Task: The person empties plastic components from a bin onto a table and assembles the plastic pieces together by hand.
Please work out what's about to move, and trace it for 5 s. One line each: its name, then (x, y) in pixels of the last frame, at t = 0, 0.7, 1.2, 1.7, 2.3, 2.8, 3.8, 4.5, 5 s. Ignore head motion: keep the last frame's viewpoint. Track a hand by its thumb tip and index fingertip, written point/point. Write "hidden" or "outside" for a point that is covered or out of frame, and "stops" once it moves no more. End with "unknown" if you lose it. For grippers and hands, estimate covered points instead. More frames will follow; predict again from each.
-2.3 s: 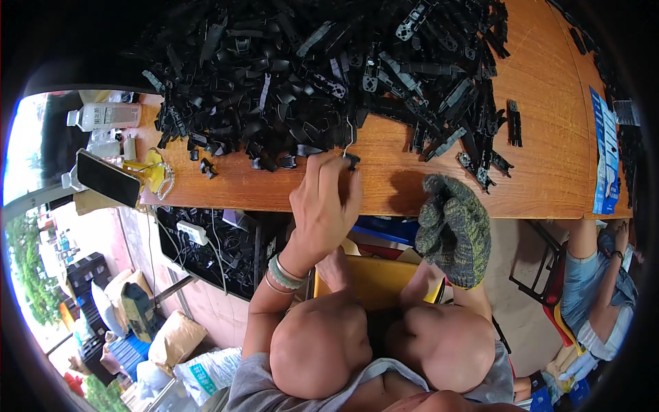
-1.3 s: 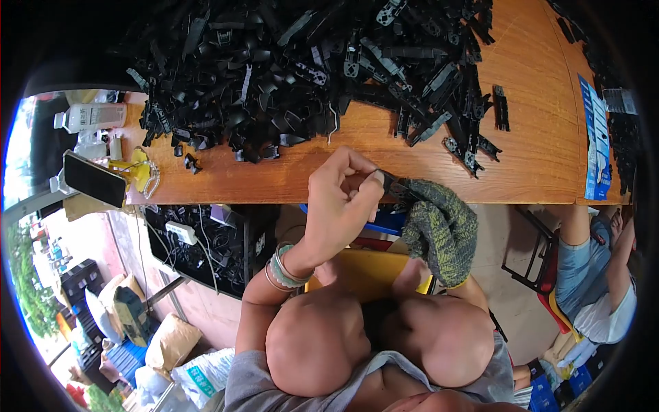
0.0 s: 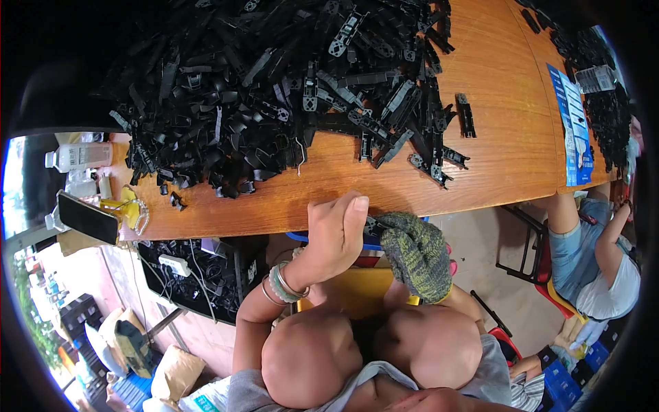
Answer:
long black plastic lever: (375, 227) (395, 245) hidden hidden hidden hidden hidden hidden hidden
long black plastic lever: hidden hidden (379, 201) (350, 210) (363, 216) (369, 212) (375, 216) (375, 222) (377, 227)
small black plastic cap: hidden hidden hidden (293, 171) (352, 207) (348, 204) (357, 208) hidden hidden
left hand: (361, 199)/(358, 216) (367, 165)/(370, 154) (292, 193)/(282, 180) (294, 177)/(286, 160) (344, 205)/(345, 191) (346, 205)/(344, 210) (351, 211)/(345, 215) (361, 195)/(352, 215) (358, 196)/(351, 214)
right hand: (381, 243)/(373, 226) (385, 260)/(386, 232) (391, 214)/(378, 200) (368, 220)/(355, 205) (381, 226)/(371, 207) (386, 220)/(377, 207) (391, 224)/(383, 211) (387, 231)/(385, 212) (394, 238)/(390, 217)

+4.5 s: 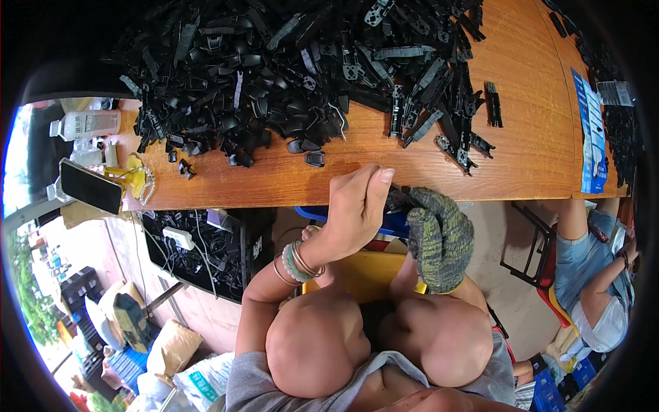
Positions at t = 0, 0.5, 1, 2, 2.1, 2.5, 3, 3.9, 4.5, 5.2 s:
long black plastic lever: (396, 111) (396, 111) (396, 111) (396, 116) (396, 117) (396, 119) (397, 151) (383, 200) hidden hidden
small black plastic cap: (314, 158) (314, 158) (314, 158) (314, 158) (314, 158) (314, 158) (314, 158) (368, 198) hidden hidden
left hand: (388, 170)/(376, 191) (387, 171)/(375, 190) (400, 182)/(384, 199) (391, 137)/(375, 142) (391, 132)/(377, 136) (387, 152)/(390, 137) (388, 189)/(401, 169) (357, 191)/(370, 183) (404, 179)/(392, 197) (380, 210)/(377, 197)
right hand: (412, 212)/(410, 192) (417, 221)/(414, 198) (412, 230)/(412, 204) (416, 198)/(403, 182) (412, 196)/(401, 177) (423, 192)/(419, 169) (435, 183)/(431, 163) (406, 205)/(393, 195) (407, 221)/(398, 207) (412, 217)/(413, 194)

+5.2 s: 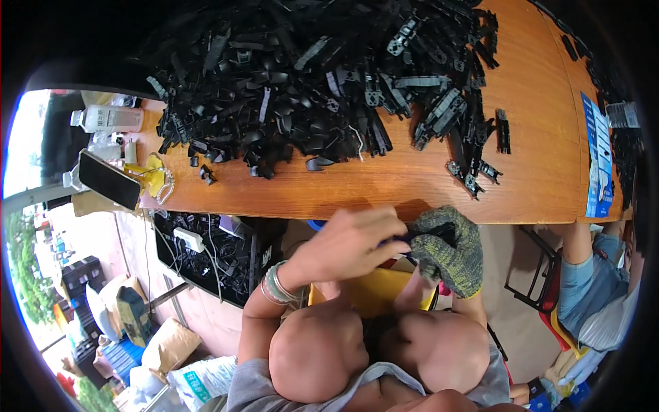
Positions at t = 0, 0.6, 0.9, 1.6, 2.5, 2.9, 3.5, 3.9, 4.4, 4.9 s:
long black plastic lever: (417, 233) (401, 218) (401, 217) (403, 219) (399, 228) (414, 237) hidden hidden hidden hidden
small black plastic cap: hidden (341, 171) (341, 174) (364, 205) hidden hidden hidden hidden hidden hidden
long black plastic lever: hidden hidden hidden hidden hidden hidden (415, 187) (418, 222) (431, 205) (405, 215)
small black plastic cap: hidden hidden hidden hidden hidden hidden hidden (350, 178) (377, 189) (391, 211)
left hand: (391, 228)/(389, 217) (343, 179)/(340, 164) (347, 181)/(342, 169) (360, 196)/(366, 189) (390, 202)/(382, 221) (389, 166)/(399, 155) (401, 191)/(411, 168) (395, 227)/(399, 213) (367, 187)/(375, 175) (383, 203)/(393, 201)
right hand: (420, 237)/(423, 215) (403, 229)/(400, 209) (409, 224)/(403, 206) (422, 221)/(409, 205) (410, 234)/(400, 228) (418, 245)/(413, 230) (437, 213)/(420, 205) (434, 217)/(424, 194) (432, 216)/(420, 192) (421, 234)/(411, 217)

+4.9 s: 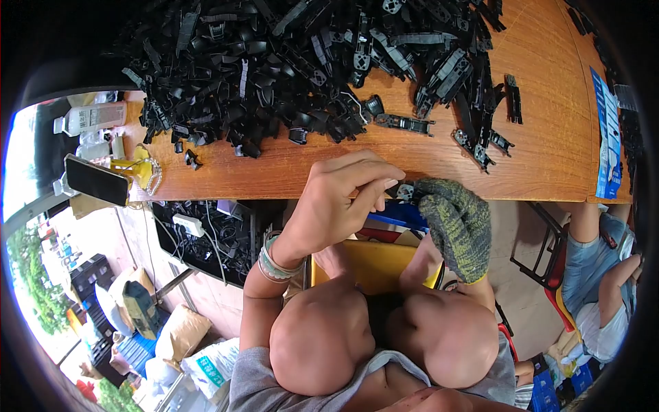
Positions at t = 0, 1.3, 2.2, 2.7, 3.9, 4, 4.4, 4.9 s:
long black plastic lever: (405, 124) hidden (409, 187) (409, 209) hidden hidden hidden hidden
small black plastic cap: (374, 105) (374, 105) (374, 105) (374, 105) (374, 105) (374, 105) (374, 105) (389, 129)
left hand: (383, 179)/(394, 177) (411, 207)/(433, 184) (378, 177)/(394, 168) (400, 176)/(394, 198) (446, 110)/(433, 96) (442, 114)/(432, 100) (428, 178)/(426, 163) (379, 99)/(384, 93)
right hand: (426, 214)/(415, 195) (449, 195)/(438, 174) (432, 192)/(416, 176) (411, 225)/(406, 211) (439, 196)/(432, 185) (443, 194)/(435, 181) (443, 182)/(445, 148) (459, 190)/(442, 175)

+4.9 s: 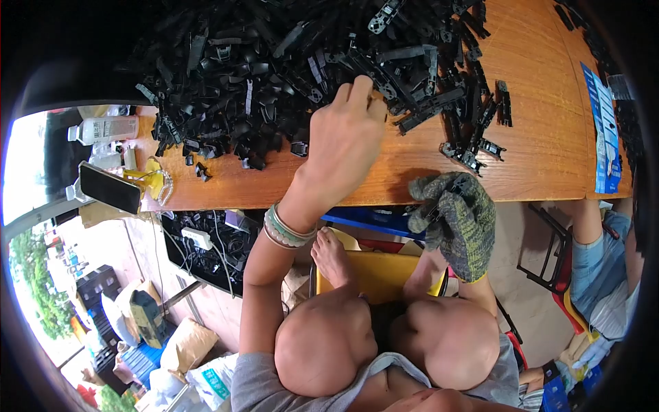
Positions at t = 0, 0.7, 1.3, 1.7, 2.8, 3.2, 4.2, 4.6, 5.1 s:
small black plastic cap: (382, 137) (400, 171) hidden hidden hidden hidden hidden hidden hidden
long black plastic lever: (418, 118) (418, 118) (418, 118) (425, 130) (399, 196) (400, 206) hidden hidden hidden
long black plastic lever: hidden hidden hidden hidden (383, 131) (383, 131) (398, 175) (430, 178) (407, 188)
left hand: (371, 112)/(376, 106) (392, 169)/(388, 176) (424, 168)/(412, 189) (414, 146)/(405, 147) (373, 185)/(383, 180) (386, 175)/(383, 195) (388, 185)/(388, 178) (322, 125)/(324, 112) (372, 176)/(374, 170)
right hand: (448, 191)/(432, 178) (428, 200)/(420, 179) (425, 222)/(423, 201) (435, 211)/(432, 190) (419, 202)/(410, 185) (416, 220)/(404, 207) (414, 202)/(422, 167) (416, 197)/(419, 161) (421, 209)/(413, 186)

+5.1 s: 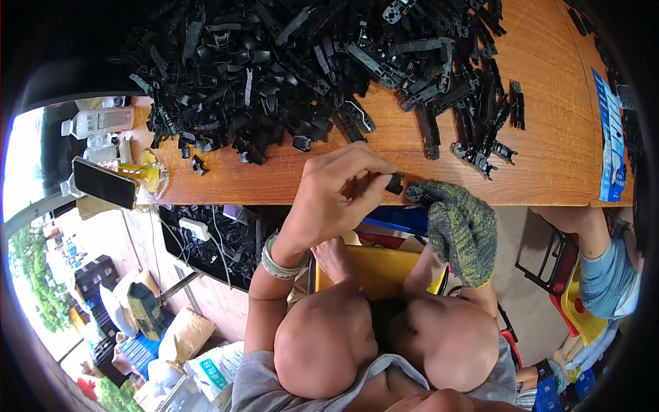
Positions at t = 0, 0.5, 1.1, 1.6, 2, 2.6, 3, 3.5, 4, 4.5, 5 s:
long black plastic lever: (418, 193) (414, 195) (416, 212) (443, 228) hidden hidden hidden hidden hidden hidden hidden
long black plastic lever: (428, 132) (428, 132) (428, 132) (428, 132) (428, 206) (428, 179) (406, 191) (404, 193) (405, 197) hidden hidden
small black plastic cap: hidden hidden hidden hidden hidden (335, 139) (364, 177) (385, 183) hidden hidden hidden
long black plastic lever: (474, 160) (474, 160) (474, 160) (474, 160) (474, 160) (474, 160) (474, 160) (474, 160) (474, 160) (484, 163) (458, 176)
left hand: (381, 177)/(384, 172) (388, 187)/(390, 181) (406, 177)/(400, 199) (419, 149)/(427, 146) (405, 208)/(403, 204) (328, 147)/(316, 146) (359, 174)/(363, 160) (383, 182)/(382, 188) (387, 167)/(393, 190) (455, 164)/(454, 157) (372, 173)/(375, 163)
right hand: (432, 215)/(424, 189) (428, 227)/(421, 198) (424, 231)/(419, 213) (434, 246)/(432, 226) (429, 189)/(433, 155) (456, 273)/(454, 243) (424, 208)/(411, 183) (428, 209)/(416, 186) (408, 199)/(406, 177) (442, 228)/(441, 212) (445, 200)/(434, 183)

